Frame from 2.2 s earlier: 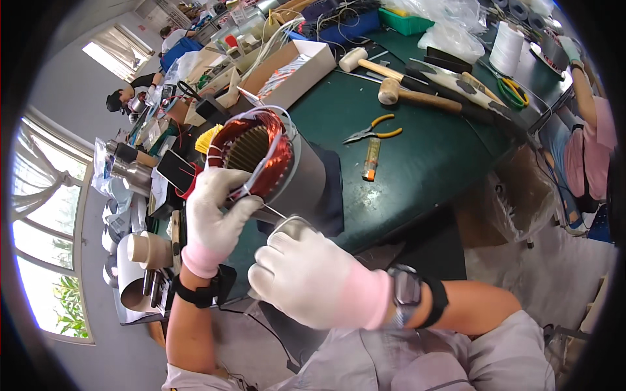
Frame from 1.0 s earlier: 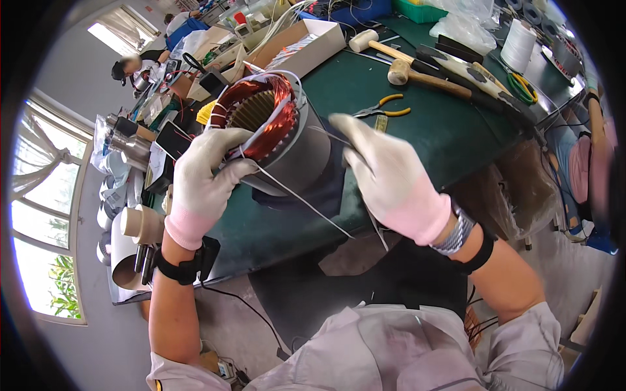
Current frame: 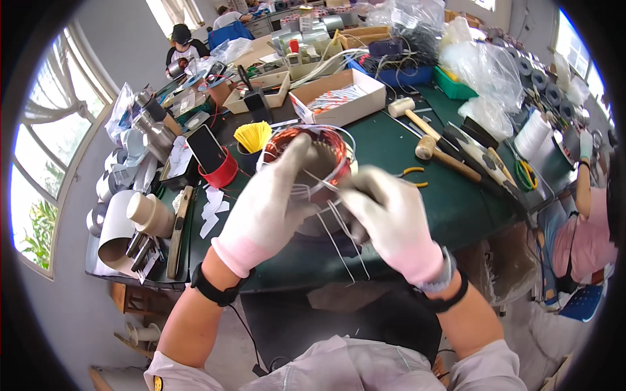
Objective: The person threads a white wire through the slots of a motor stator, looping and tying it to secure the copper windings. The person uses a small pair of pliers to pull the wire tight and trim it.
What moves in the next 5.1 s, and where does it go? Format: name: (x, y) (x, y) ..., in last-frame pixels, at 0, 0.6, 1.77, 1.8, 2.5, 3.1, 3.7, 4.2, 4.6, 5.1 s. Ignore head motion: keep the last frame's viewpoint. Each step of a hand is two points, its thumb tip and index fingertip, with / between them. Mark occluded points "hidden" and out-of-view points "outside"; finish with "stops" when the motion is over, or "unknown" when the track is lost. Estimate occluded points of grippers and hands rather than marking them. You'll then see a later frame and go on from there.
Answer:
white lacing cord: (335, 244) (333, 237) (363, 257) (364, 258) (309, 248) (324, 250) (337, 227) (330, 243) (323, 229) (344, 242)
thin metal lacing needle: (321, 181) (353, 208) hidden hidden hidden hidden hidden hidden hidden (359, 221)
left hand: (308, 210)/(303, 138) (322, 214)/(323, 186) (325, 217)/(327, 192) (325, 216)/(327, 192) (331, 228)/(327, 205) (308, 219)/(307, 193) (298, 212)/(315, 180) (301, 211)/(308, 177) (299, 219)/(309, 184) (305, 215)/(310, 147)
right hand: (344, 204)/(342, 194) (399, 244)/(388, 218) (409, 305)/(402, 295) (409, 298)/(402, 287) (369, 239)/(359, 259) (334, 314)/(328, 284) (341, 191)/(338, 178) (351, 232)/(342, 217) (330, 229)/(340, 213) (377, 231)/(372, 223)

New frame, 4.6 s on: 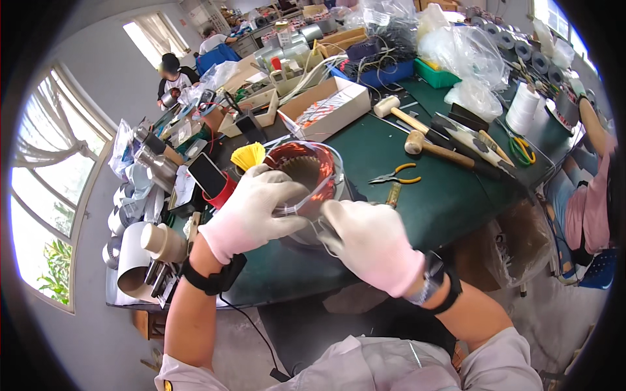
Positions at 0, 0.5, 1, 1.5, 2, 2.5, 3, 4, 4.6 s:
white lacing cord: (319, 233) (340, 243) (336, 219) (420, 270) (319, 224) (320, 209) (315, 230) (318, 233) (336, 255)
thin metal lacing needle: hidden (352, 221) hidden hidden hidden hidden hidden hidden (304, 198)
left hand: (297, 226)/(302, 194) (302, 222)/(296, 160) (301, 219)/(304, 184) (298, 223)/(304, 186) (293, 223)/(302, 188) (302, 215)/(308, 185) (307, 221)/(304, 191) (297, 225)/(302, 200) (295, 215)/(280, 149)
right hand: (325, 232)/(331, 216) (371, 228)/(365, 221) (370, 254)/(354, 235) (528, 336)/(529, 335) (342, 246)/(324, 258) (336, 224)/(345, 226) (325, 252)/(321, 275) (330, 230)/(331, 213) (299, 209)/(294, 168)

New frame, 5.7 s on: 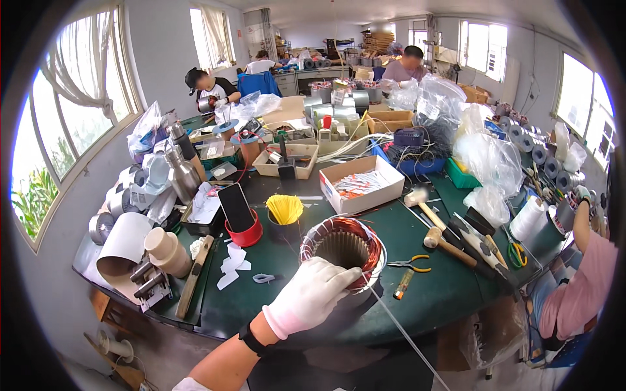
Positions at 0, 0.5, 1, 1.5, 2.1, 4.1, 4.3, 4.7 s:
motor stator with copper windings: (341, 259) (357, 261) (361, 262) (356, 259) (358, 263) stops
white lacing cord: (406, 334) (375, 297) (365, 332) (376, 324) (400, 331) (362, 319) stops
thin metal lacing needle: hidden hidden hidden hidden (401, 284) (376, 292) (375, 289) (366, 294)
left hand: (343, 295)/(360, 273) (351, 297)/(370, 277) (359, 302)/(374, 285) (364, 302)/(373, 276) (343, 298)/(353, 278) (342, 293)/(346, 272) (341, 294)/(347, 272) (348, 292)/(356, 274)
right hand: outside (375, 319)/(365, 312) (405, 316)/(388, 321) (389, 311)/(382, 323) (413, 297)/(412, 279) (382, 308)/(382, 302) (382, 305)/(380, 298) (375, 313)/(373, 300)

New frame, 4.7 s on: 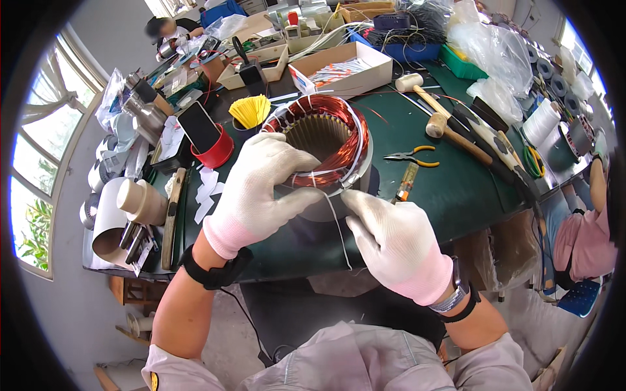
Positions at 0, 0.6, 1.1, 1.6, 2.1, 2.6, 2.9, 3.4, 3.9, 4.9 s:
motor stator with copper windings: (321, 152) (323, 151) (318, 146) (318, 147) (327, 146) (333, 171) (346, 182) (323, 163) (314, 149) (350, 180)
white lacing cord: (339, 230) (342, 237) (341, 237) (361, 223) (447, 250) (437, 248) (426, 245) (388, 236) (363, 216) (405, 188)
thin metal lacing needle: (335, 193) (345, 190) (333, 140) (391, 170) hidden hidden hidden hidden (449, 196) hidden
left hand: (313, 194)/(316, 167) (319, 190)/(325, 150) (313, 189)/(318, 115) (340, 197)/(352, 169) (364, 197)/(371, 171) (369, 227)/(373, 189) (366, 230)/(372, 193) (347, 217)/(357, 193) (315, 214)/(332, 192) (372, 247)/(377, 218)
right hand: (353, 220)/(346, 201) (357, 198)/(363, 184) (341, 181)/(335, 161) (403, 245)/(395, 210) (503, 320)/(504, 324) (428, 240)/(420, 229) (410, 237)/(401, 246) (401, 283)/(390, 276) (418, 209)/(406, 217) (461, 151)/(447, 182)

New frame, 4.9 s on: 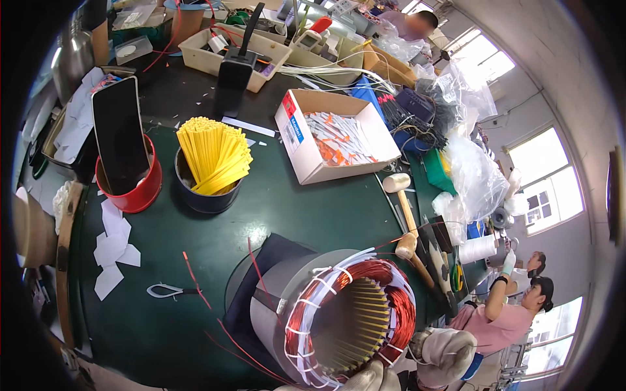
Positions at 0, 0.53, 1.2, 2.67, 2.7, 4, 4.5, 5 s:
motor stator with copper windings: (335, 318) (346, 313) (340, 322) (351, 327) (340, 329) (359, 328) (347, 329) (334, 322)
white lacing cord: (406, 358) (379, 370) (331, 384) outside outside outside (346, 381) (379, 380)
left hand: outside/(378, 381) (352, 362)/(364, 349) (317, 363)/(337, 341) (316, 360)/(353, 358) (307, 361)/(343, 360) (332, 370)/(365, 362) (322, 364)/(349, 357) (280, 355)/(306, 350)
right hand: (468, 354)/(439, 359) outside (348, 364)/(356, 363) outside outside outside/(370, 390) outside (374, 330)/(388, 323)

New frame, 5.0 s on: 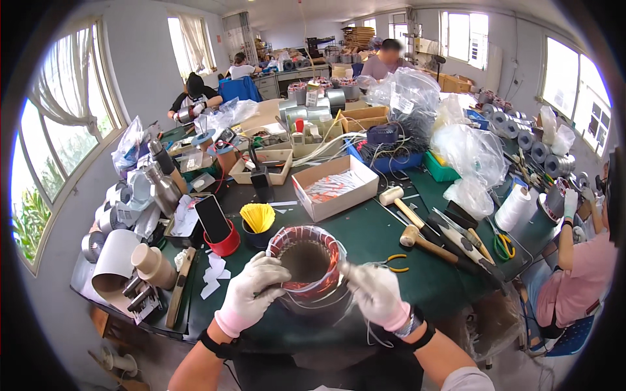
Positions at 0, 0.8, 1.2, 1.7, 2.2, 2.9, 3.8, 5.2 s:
white lacing cord: (370, 330) (319, 300) (318, 298) (316, 299) (332, 302) (326, 309) (406, 337) (336, 328)
thin metal lacing needle: hidden (336, 309) (325, 302) (326, 303) (372, 311) hidden hidden (348, 304)
left hand: (284, 294)/(287, 278) (291, 291)/(292, 274) (297, 292)/(301, 276) (296, 293)/(302, 260) (300, 294)/(306, 252) (302, 295)/(306, 272) (316, 305)/(316, 290) (310, 305)/(332, 283)
right hand: (349, 282)/(338, 265) (351, 322)/(348, 311) (332, 317)/(332, 310) (324, 311)/(329, 299) (363, 310)/(358, 305) (325, 351)/(333, 311) (489, 353)/(489, 353) (359, 328)/(346, 318)

